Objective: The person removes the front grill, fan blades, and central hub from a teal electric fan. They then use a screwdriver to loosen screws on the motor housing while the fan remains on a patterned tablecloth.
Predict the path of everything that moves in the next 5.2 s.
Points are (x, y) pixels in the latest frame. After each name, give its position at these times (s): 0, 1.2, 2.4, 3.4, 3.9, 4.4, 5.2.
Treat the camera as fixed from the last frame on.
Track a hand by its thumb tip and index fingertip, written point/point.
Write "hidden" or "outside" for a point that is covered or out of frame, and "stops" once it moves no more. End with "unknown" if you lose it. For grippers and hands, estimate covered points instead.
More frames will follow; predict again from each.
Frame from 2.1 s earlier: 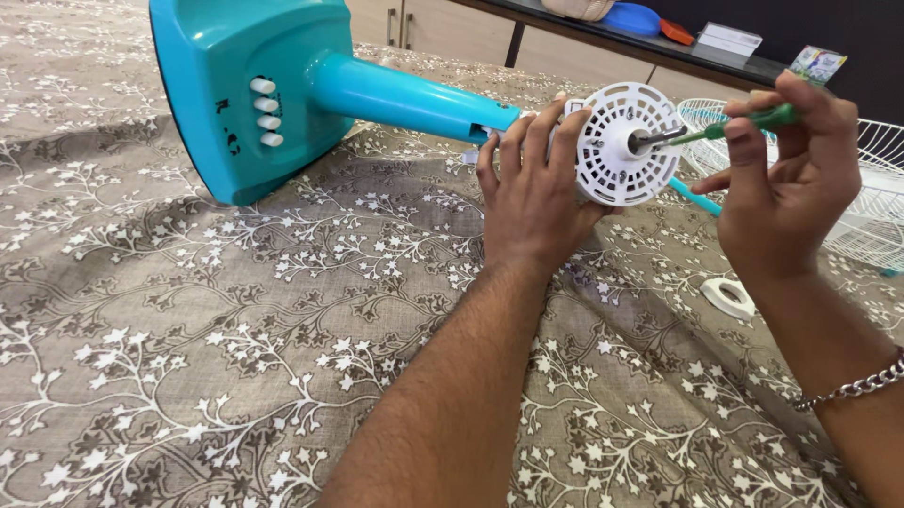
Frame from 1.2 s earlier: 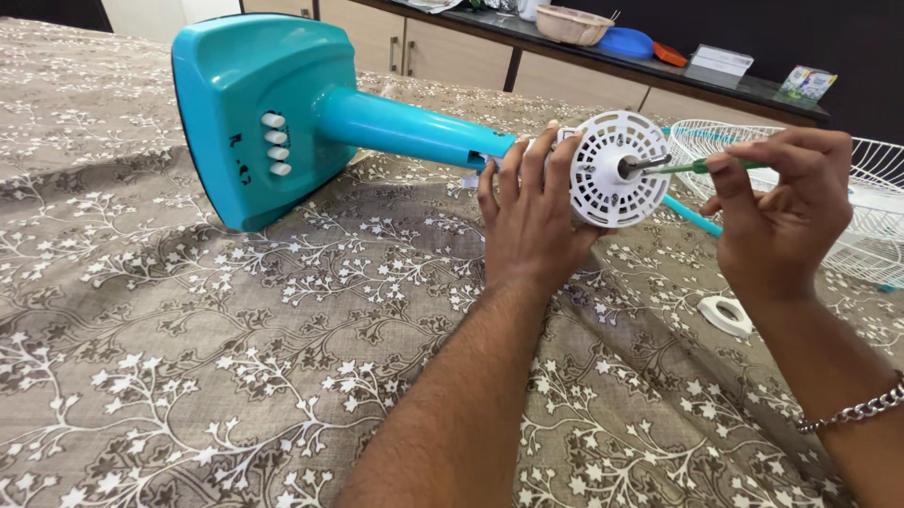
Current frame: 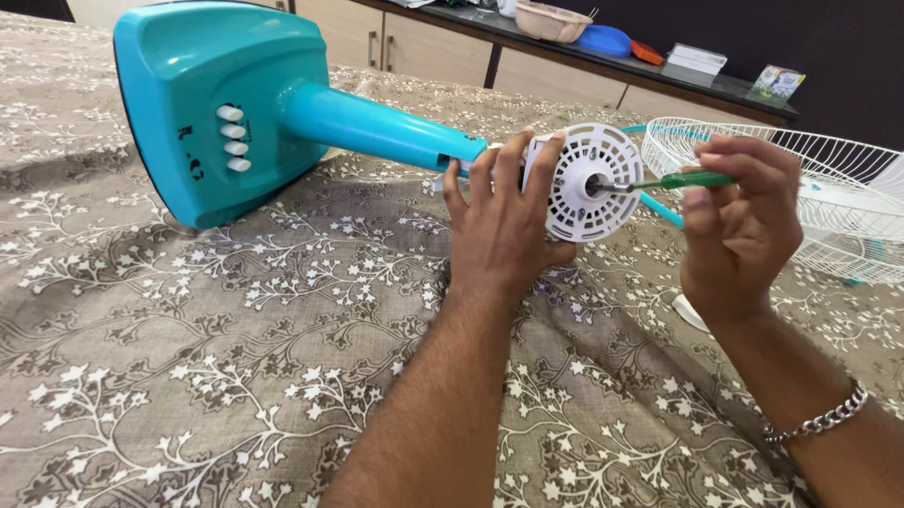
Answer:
left hand: (572, 265)/(556, 138) (572, 255)/(573, 146) (573, 236)/(551, 142) stops
right hand: (691, 189)/(704, 174) (703, 180)/(726, 161) (687, 188)/(698, 176) (692, 171)/(719, 168) (697, 170)/(724, 164) (688, 168)/(716, 160) (690, 172)/(716, 147)

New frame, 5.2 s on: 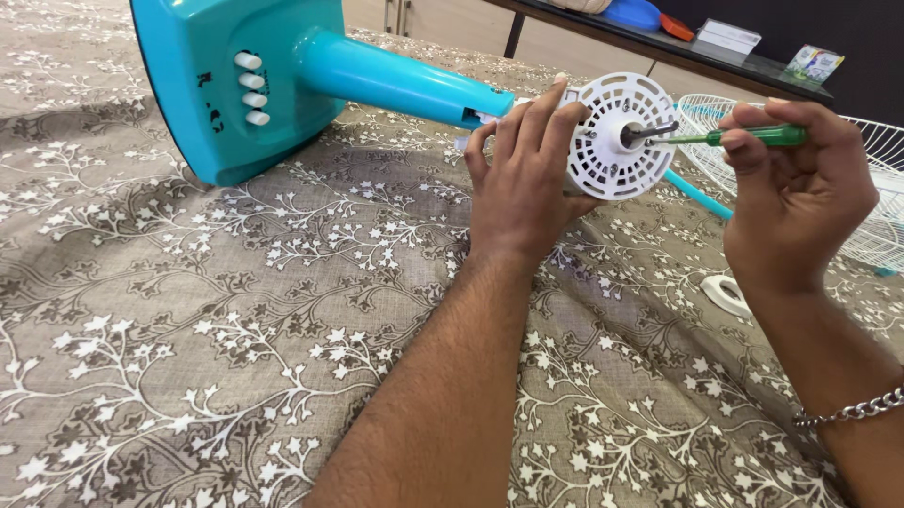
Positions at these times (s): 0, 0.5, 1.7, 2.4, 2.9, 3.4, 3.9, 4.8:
green-handled screwdriver: (722, 137) (713, 141) (692, 141) (760, 176) (740, 197) (754, 76) (719, 116) (704, 87)
left hand: (599, 211)/(580, 106) (600, 209)/(580, 104) (594, 213)/(594, 115) (592, 215)/(590, 113) (603, 212)/(589, 113) (612, 210)/(570, 90) stops
right hand: (736, 136)/(768, 109) (731, 144)/(754, 116) (648, 151)/(663, 135) (719, 193)/(724, 199) (703, 206)/(710, 227) (751, 77)/(741, 84) (717, 116)/(724, 107) (703, 84)/(726, 55)

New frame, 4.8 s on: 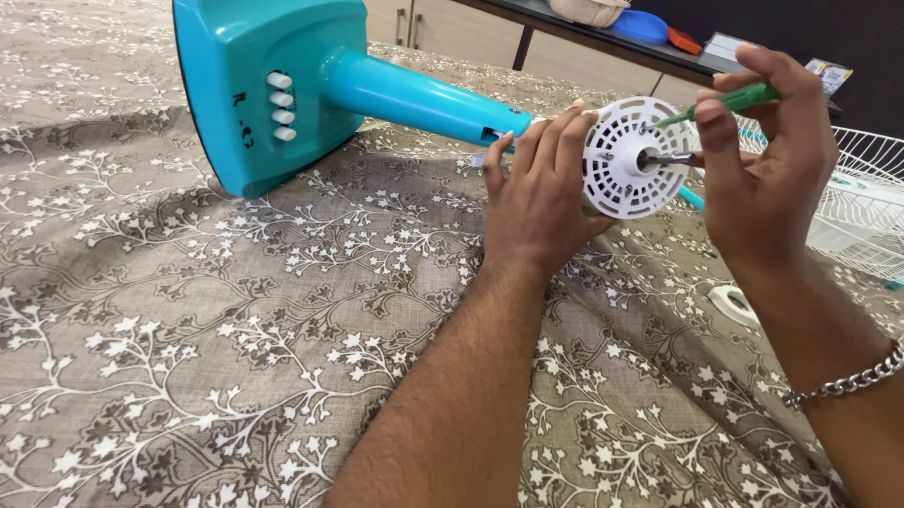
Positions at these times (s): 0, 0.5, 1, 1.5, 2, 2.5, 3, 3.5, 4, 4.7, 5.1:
green-handled screwdriver: (718, 106) (716, 117) (720, 114) (704, 126) (696, 124) (716, 120) (716, 125) (715, 137) (705, 147) (699, 147) (698, 152)
small metal screw: (643, 130) (646, 128) (645, 127) (646, 128) (643, 128) (645, 129) (646, 129) (643, 149) (642, 150) (644, 144) (636, 144)
left hand: (617, 231)/(585, 111) (617, 228)/(589, 110) (619, 230)/(588, 111) (624, 226)/(588, 110) (619, 225)/(583, 111) (619, 225)/(586, 112) (618, 227)/(585, 112) (611, 238)/(590, 106) (598, 253)/(587, 121) (595, 246)/(589, 113) (589, 246)/(580, 110)
right hand: (717, 103)/(739, 76) (714, 103)/(734, 96) (720, 114)/(749, 77) (694, 125)/(715, 95) (692, 123)/(716, 100) (726, 118)/(743, 87) (721, 120)/(748, 87) (722, 133)/(759, 92) (706, 153)/(729, 122) (706, 152)/(725, 137) (707, 165)/(725, 149)

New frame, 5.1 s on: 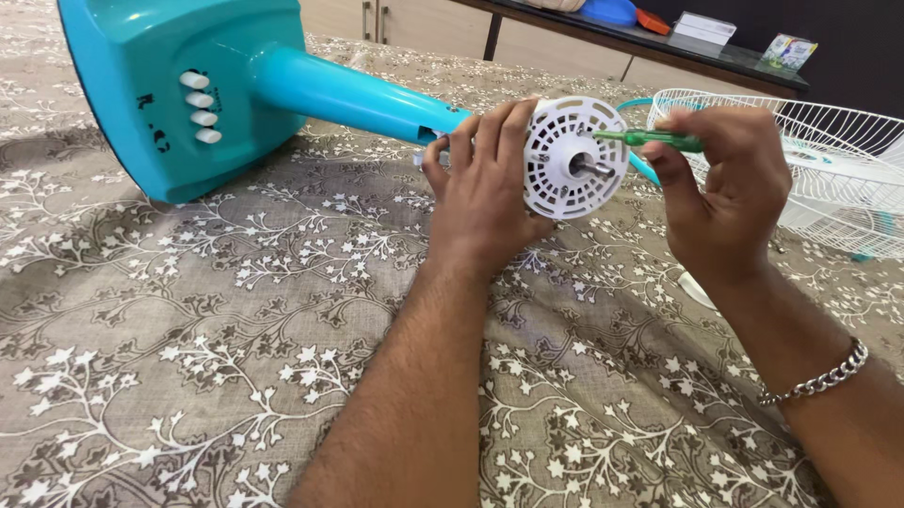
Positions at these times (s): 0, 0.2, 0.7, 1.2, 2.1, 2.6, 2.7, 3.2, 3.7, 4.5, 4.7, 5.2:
green-handled screwdriver: (643, 137) (642, 132) (644, 135) (642, 140) (638, 129) (644, 126) (648, 127) (661, 125) (647, 125) stops
right hand: (653, 150)/(668, 132) (659, 149)/(672, 129) (667, 152)/(675, 125) (661, 149)/(664, 132) (649, 137)/(661, 113) (660, 133)/(664, 112) (670, 133)/(675, 106) (683, 118)/(701, 89) (662, 137)/(677, 101) (672, 135)/(680, 107) (656, 136)/(667, 118) (662, 137)/(673, 124)

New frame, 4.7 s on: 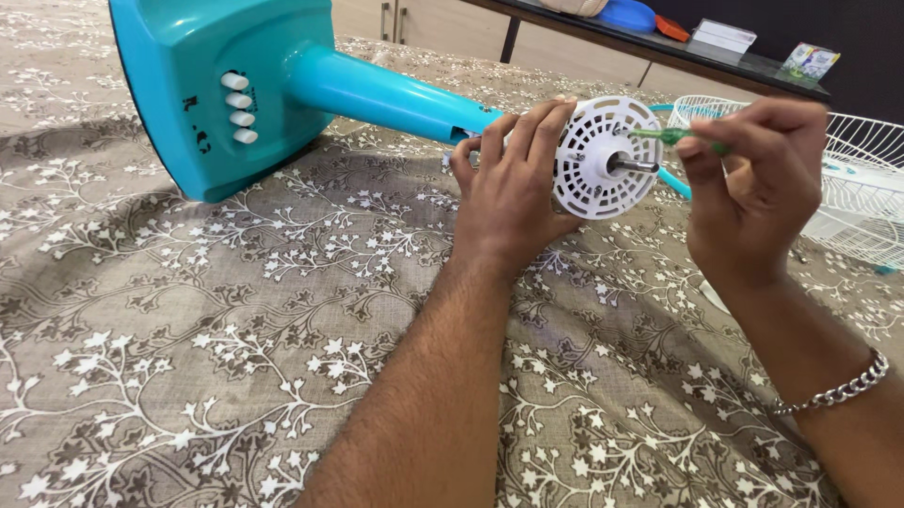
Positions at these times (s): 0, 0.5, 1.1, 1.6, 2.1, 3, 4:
green-handled screwdriver: (674, 135) (680, 136) (684, 134) (679, 137) (735, 116) (661, 125) (663, 112)
right hand: (688, 141)/(701, 123) (695, 143)/(706, 130) (701, 137)/(713, 107) (693, 143)/(710, 122) (691, 102)/(690, 113) (620, 143)/(639, 139) (625, 152)/(630, 123)

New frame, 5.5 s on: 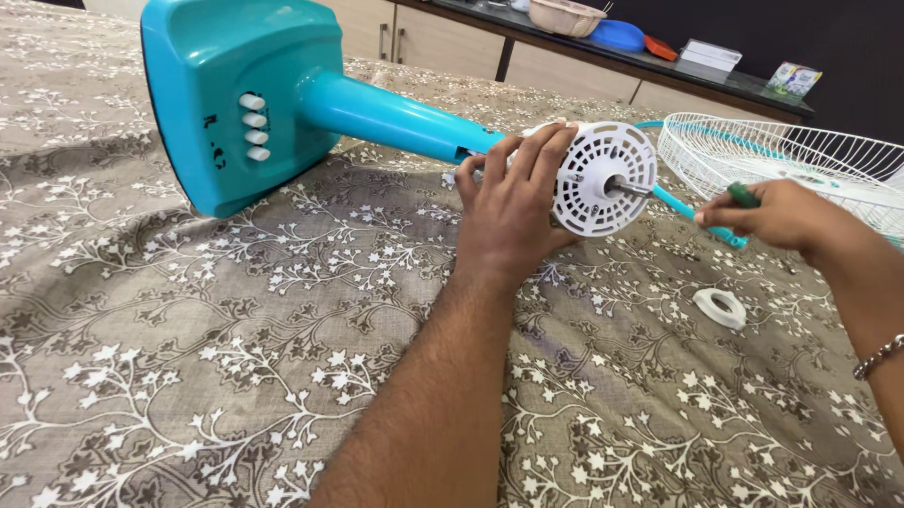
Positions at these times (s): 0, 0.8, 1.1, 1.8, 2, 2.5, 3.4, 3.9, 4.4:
green-handled screwdriver: (743, 196) (727, 156) (724, 136) (687, 179) (683, 178) (664, 185) stops
white motor housing of teal fan: (597, 178) (598, 162) (599, 154) (600, 157) stops
small metal screw: (595, 212) (595, 212) (595, 212) (606, 184) stops
left hand: (583, 251)/(569, 129) (586, 234)/(556, 122) (596, 224)/(557, 123) (594, 229)/(550, 123) (592, 232)/(557, 120) (594, 238)/(571, 125) (586, 233)/(563, 126) stops
right hand: (701, 223)/(704, 222) (768, 123)/(731, 149) (767, 130)/(740, 142) (673, 176)/(683, 167) (662, 177)/(675, 169) (647, 185)/(672, 156) (663, 189)/(681, 161) (667, 197)/(678, 175) (678, 192)/(687, 159)

